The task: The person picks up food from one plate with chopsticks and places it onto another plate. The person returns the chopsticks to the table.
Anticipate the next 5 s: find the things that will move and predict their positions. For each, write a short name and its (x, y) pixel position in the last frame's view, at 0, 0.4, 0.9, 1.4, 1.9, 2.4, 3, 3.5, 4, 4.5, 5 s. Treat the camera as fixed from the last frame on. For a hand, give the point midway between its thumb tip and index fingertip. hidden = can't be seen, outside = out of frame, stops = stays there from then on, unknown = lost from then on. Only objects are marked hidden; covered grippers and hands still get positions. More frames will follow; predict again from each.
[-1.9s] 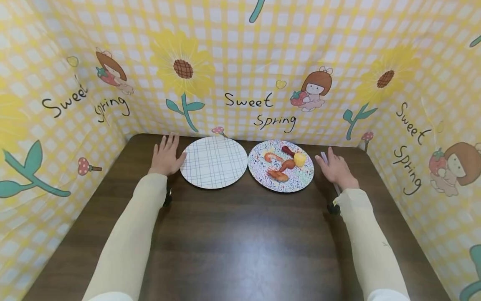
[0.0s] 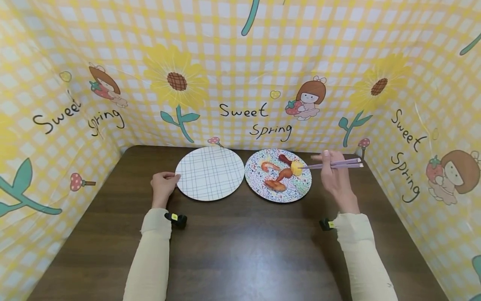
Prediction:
pair of purple chopsticks: (331, 166) (315, 170) (300, 169) (292, 162) (292, 157) (293, 155) (293, 154) (295, 155) (289, 160) (287, 165) (286, 167)
right hand: (309, 157) (295, 165) (278, 166) (271, 160) (272, 156) (274, 155) (275, 154) (274, 156) (271, 162) (269, 167) (265, 172)

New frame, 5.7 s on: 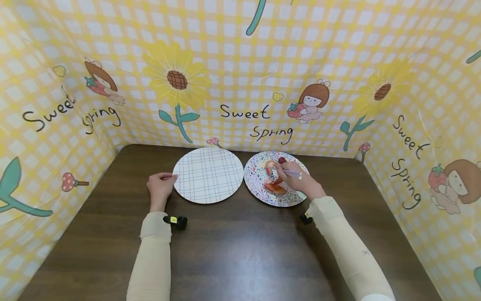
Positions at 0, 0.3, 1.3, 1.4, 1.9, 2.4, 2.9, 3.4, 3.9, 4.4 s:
pair of purple chopsticks: (286, 172) (289, 172) (291, 164) (290, 165) (285, 166) (284, 168) (288, 172) (296, 162) stops
right hand: (270, 174) (272, 173) (273, 165) (273, 168) (273, 169) (271, 170) (270, 172) (279, 161) (281, 164) (279, 160)

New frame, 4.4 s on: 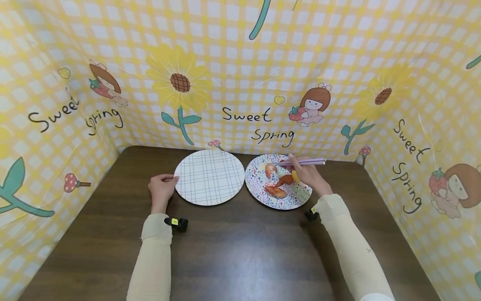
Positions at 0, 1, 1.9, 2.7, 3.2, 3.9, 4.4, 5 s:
pair of purple chopsticks: (299, 163) hidden (300, 163) (297, 164) (295, 175) (292, 189) (288, 182) (296, 175)

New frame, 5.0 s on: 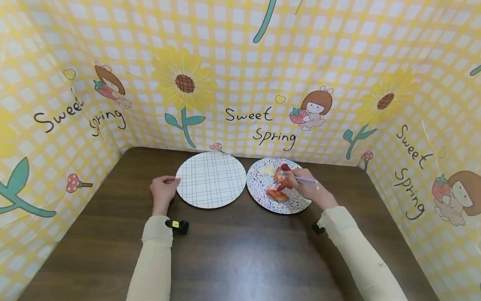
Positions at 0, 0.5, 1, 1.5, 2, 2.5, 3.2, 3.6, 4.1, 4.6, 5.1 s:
pair of purple chopsticks: (298, 179) (308, 167) (301, 171) (297, 179) (296, 179) (303, 176) (302, 178) (303, 180) (305, 183) (301, 185) (292, 188)
pink curled shrimp: (279, 174) (278, 174) (275, 173) (276, 176) (279, 176) (281, 171) (281, 169) (282, 169) (280, 166) (275, 165) (265, 166)
right hand: (280, 178) (287, 167) (283, 173) (282, 181) (281, 181) (283, 176) (282, 177) (283, 179) (281, 178) (276, 175) (267, 176)

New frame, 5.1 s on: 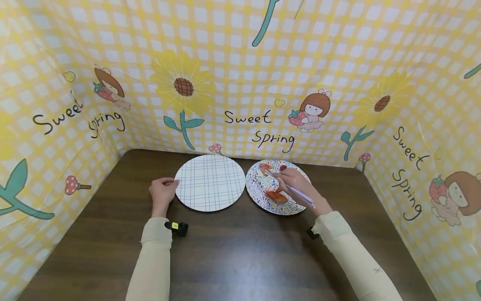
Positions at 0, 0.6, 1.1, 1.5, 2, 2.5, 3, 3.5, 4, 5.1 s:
pair of purple chopsticks: (291, 189) (274, 188) (262, 186) (257, 187) (257, 186) (280, 185) (303, 184) (311, 185) (310, 187) (295, 201)
pink curled shrimp: (265, 167) (250, 171) (242, 174) (236, 177) stops
right hand: (266, 177) (251, 179) (240, 179) (236, 182) (238, 184) unknown

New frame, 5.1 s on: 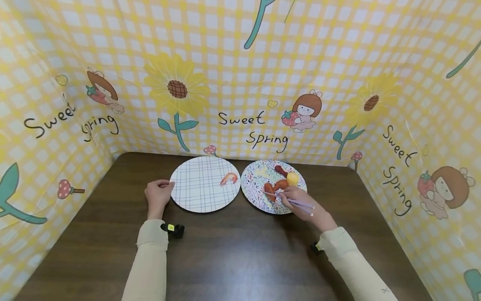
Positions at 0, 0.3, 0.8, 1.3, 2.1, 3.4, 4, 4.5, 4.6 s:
right hand: (273, 200) (270, 199) (269, 200) (269, 199) (271, 195) (267, 192) (270, 188) (266, 194) (266, 195)

